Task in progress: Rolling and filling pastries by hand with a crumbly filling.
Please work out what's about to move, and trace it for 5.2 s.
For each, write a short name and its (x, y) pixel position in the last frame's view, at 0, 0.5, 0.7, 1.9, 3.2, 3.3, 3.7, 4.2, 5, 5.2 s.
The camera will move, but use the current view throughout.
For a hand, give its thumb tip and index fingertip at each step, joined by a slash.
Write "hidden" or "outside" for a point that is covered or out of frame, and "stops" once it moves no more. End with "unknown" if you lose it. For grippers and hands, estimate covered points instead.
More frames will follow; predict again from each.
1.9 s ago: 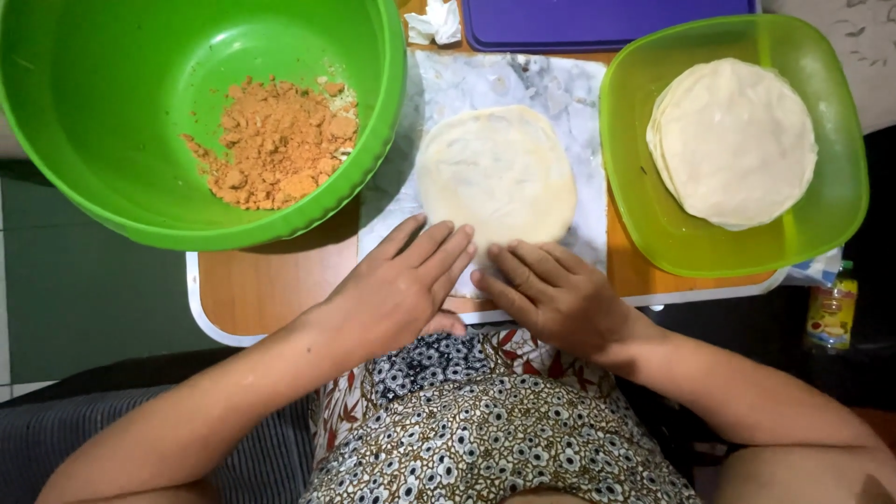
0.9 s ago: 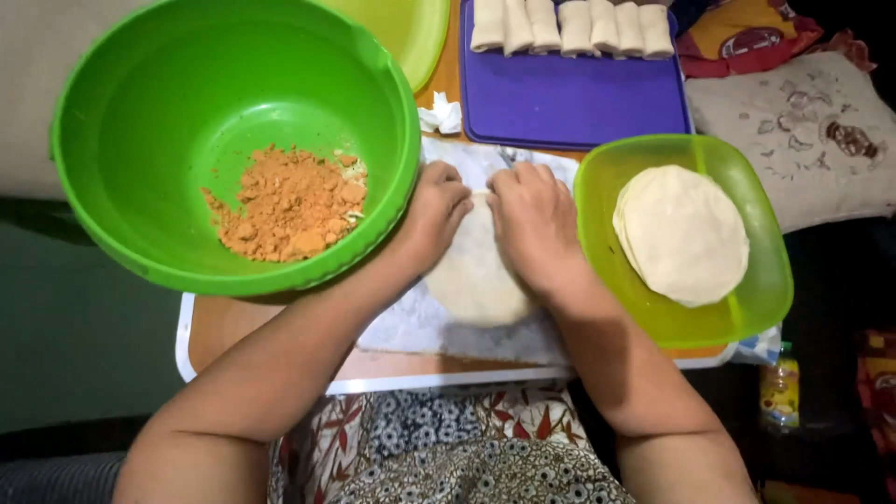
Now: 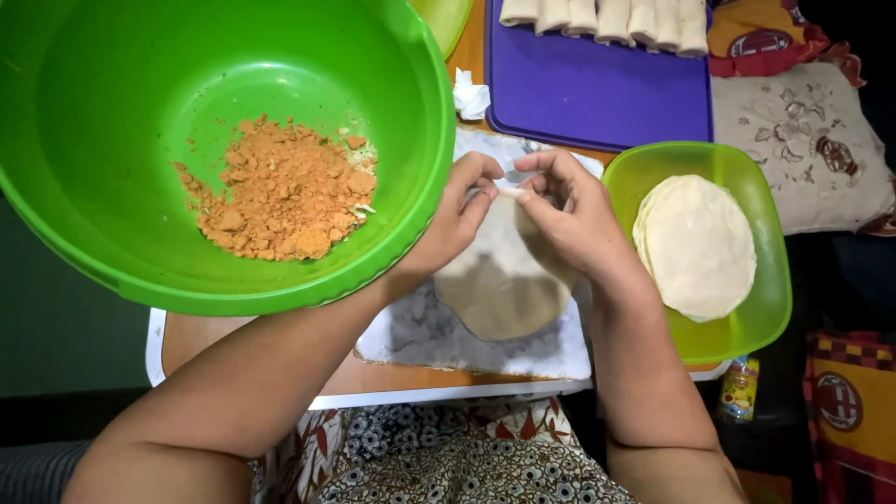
thin round pastry wrapper: (504, 267) (504, 268) (505, 268) (503, 270) (536, 279) (536, 282) (531, 267) (526, 240) (593, 376) (570, 336)
left hand: (494, 188)/(494, 172) (497, 190)/(496, 177) (492, 187)/(498, 175) (489, 196)/(498, 167) (528, 395)/(537, 371) (518, 378)/(543, 353) (532, 342)/(531, 330) (493, 296)/(488, 271) (536, 296)/(572, 308) (539, 313)/(547, 314)
right hand: (522, 197)/(520, 169) (522, 188)/(520, 175) (523, 190)/(521, 176) (522, 190)/(521, 165) (610, 255)/(603, 239) (583, 304)/(580, 294) (553, 332)/(558, 316) (559, 263)/(548, 250) (665, 315)/(630, 305) (610, 275)/(587, 286)

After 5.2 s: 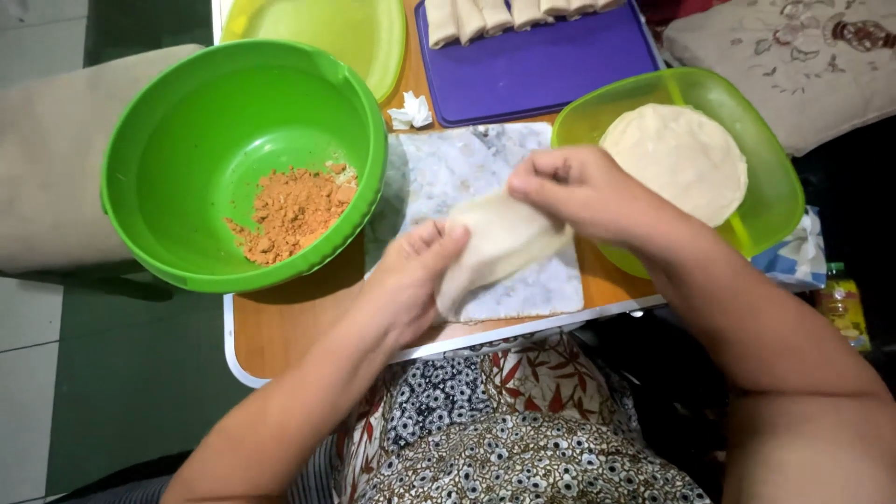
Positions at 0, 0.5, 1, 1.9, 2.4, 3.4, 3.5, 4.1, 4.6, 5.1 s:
thin round pastry wrapper: (501, 244) (462, 227) (463, 237) (468, 237) (468, 236) (465, 227) stops
left hand: (461, 227)/(479, 232) (444, 286)/(448, 265) (409, 240)/(402, 224) (429, 228)/(413, 216) (421, 238)/(409, 216) (437, 185)/(431, 177) (438, 185)/(423, 153) (439, 184)/(431, 179) (439, 185)/(435, 166) (428, 179)/(431, 164)
right hand: (513, 185)/(509, 203) (508, 264)/(503, 253) (491, 197)/(496, 177) (481, 190)/(487, 172) (485, 186)/(488, 170) (449, 169)/(459, 164) (457, 168)/(463, 164) (463, 178)/(455, 156) (465, 168)/(456, 146) (476, 165)/(466, 150)

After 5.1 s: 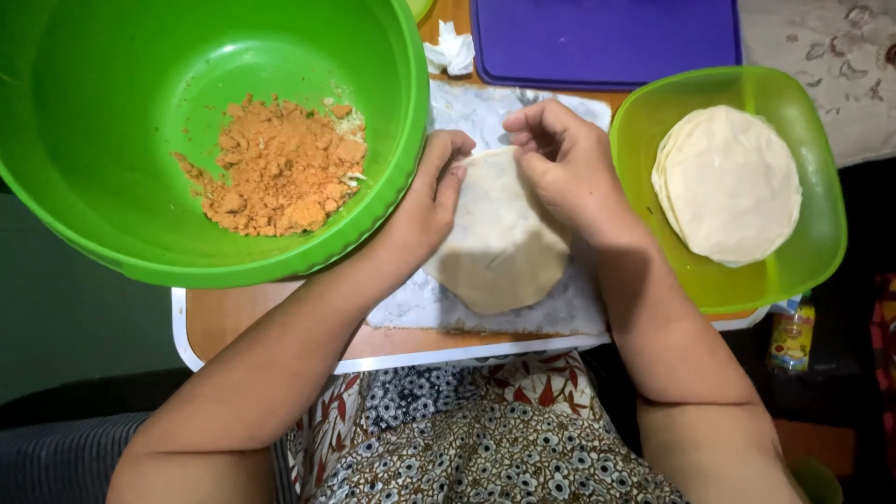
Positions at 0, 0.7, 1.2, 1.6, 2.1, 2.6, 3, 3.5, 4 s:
left hand: (461, 165)/(469, 148) (506, 252)/(515, 213) (508, 261)/(516, 222) (512, 269)/(520, 217) (511, 267)/(517, 219) (509, 268)/(519, 220) (506, 272)/(522, 214) (513, 273)/(522, 220) (516, 269)/(530, 211)
right hand: (520, 154)/(511, 131) (534, 167)/(536, 150) (522, 168)/(524, 157) (528, 172)/(527, 156) (527, 175)/(530, 149) (531, 165)/(526, 142) (531, 160)/(530, 132) (550, 170)/(553, 154) (552, 176)/(551, 159)

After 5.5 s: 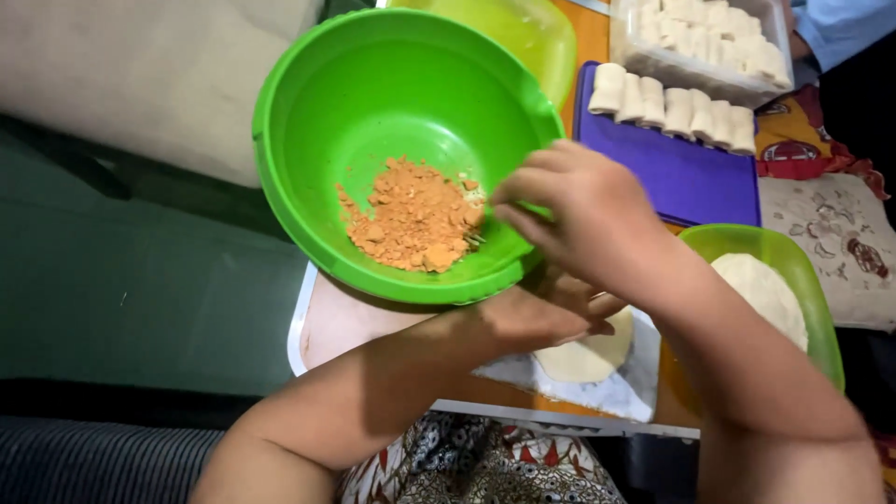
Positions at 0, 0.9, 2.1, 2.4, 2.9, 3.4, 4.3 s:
lump of orange filling: hidden (495, 167) (565, 334) (549, 327) stops
left hand: (570, 289)/(614, 246) (538, 237)/(551, 236) (554, 272)/(588, 249) (561, 284)/(587, 250) (597, 296)/(600, 256) (596, 295)/(601, 258) (594, 285)/(614, 245)
right hand: (505, 204)/(505, 192) (503, 182)/(515, 167) (564, 337)/(568, 324) (590, 234)/(593, 215) (429, 193)/(409, 190) (379, 206)/(373, 200) (424, 246)/(420, 233)

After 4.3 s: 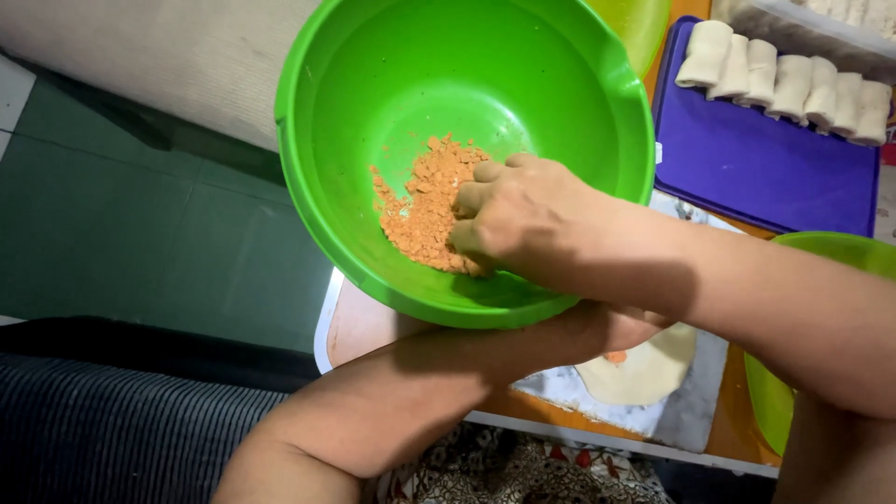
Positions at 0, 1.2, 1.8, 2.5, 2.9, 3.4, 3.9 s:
lump of orange filling: (615, 357) (615, 357) (615, 357) (632, 384) (618, 380) stops
lump of orange filling: hidden hidden (551, 208) (643, 382) (620, 376) (622, 377) (627, 357)
left hand: (675, 313)/(706, 267) (660, 315)/(694, 300) (633, 332)/(687, 307) (634, 391)/(650, 362) (617, 403)/(627, 376) (622, 409)/(635, 371) (618, 408)/(626, 369)
right hand: (484, 267)/(479, 250) (492, 208)/(500, 191) (605, 251)/(623, 213) (685, 411)/(690, 387) (666, 405)/(677, 381) (661, 418)/(681, 378) (672, 380)/(685, 370)

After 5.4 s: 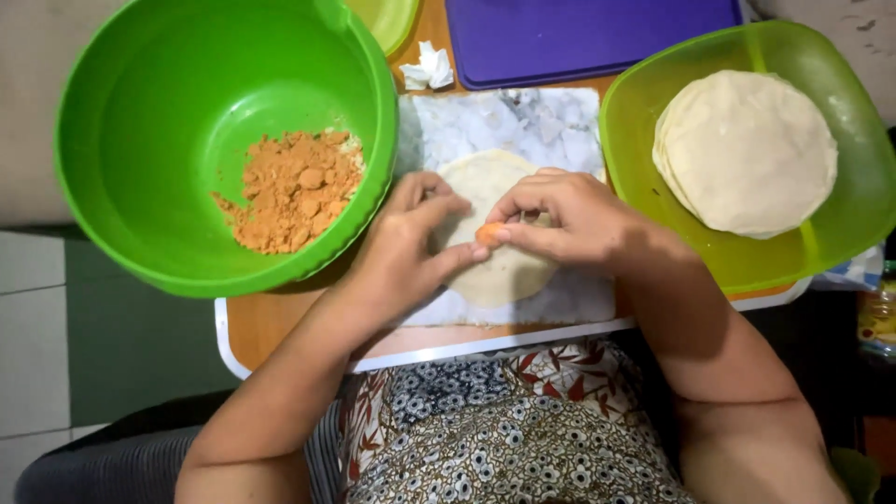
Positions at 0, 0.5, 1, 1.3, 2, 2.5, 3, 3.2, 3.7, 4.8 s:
lump of orange filling: (491, 234) (476, 248) (473, 251) (472, 252) (470, 245) stops
left hand: (484, 249)/(466, 204) (471, 267)/(465, 244) (459, 261)/(462, 246) (454, 263)/(465, 248) (464, 267)/(452, 238) (460, 266)/(454, 231) (454, 262)/(456, 236) (456, 256)/(457, 237) (456, 260)/(452, 242) (454, 267)/(456, 216)
right hand: (499, 238)/(495, 223) (487, 256)/(476, 237) (486, 258)/(478, 242) (487, 258)/(480, 243) (490, 251)/(493, 234) (489, 253)/(490, 235) (483, 264)/(485, 239) (478, 261)/(487, 245) (464, 257)/(477, 243) (477, 265)/(470, 219)

